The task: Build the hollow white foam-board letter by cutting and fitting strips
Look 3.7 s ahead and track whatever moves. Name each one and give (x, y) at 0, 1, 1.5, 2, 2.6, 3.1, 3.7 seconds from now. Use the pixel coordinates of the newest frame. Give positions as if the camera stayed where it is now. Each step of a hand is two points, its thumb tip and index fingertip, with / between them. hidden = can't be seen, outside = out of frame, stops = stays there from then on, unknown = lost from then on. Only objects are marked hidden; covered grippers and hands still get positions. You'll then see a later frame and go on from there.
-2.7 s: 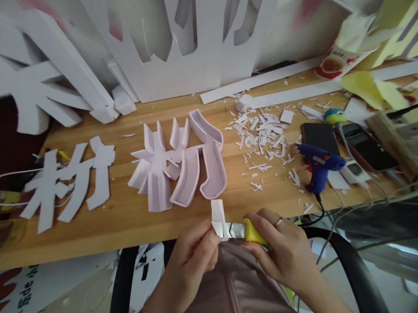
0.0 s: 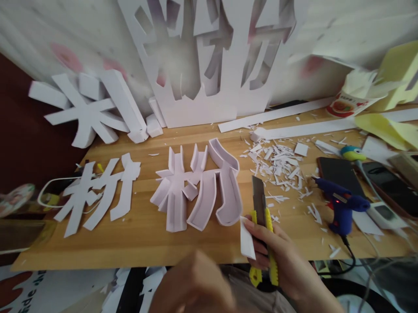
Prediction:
yellow utility knife: (263, 233) (254, 185) hidden hidden (251, 188) stops
small white foam-board strip: (247, 238) (182, 174) (183, 176) (179, 170) (181, 174) (183, 177) (180, 175)
right hand: (242, 218)/(251, 236) (240, 195)/(244, 186) unknown

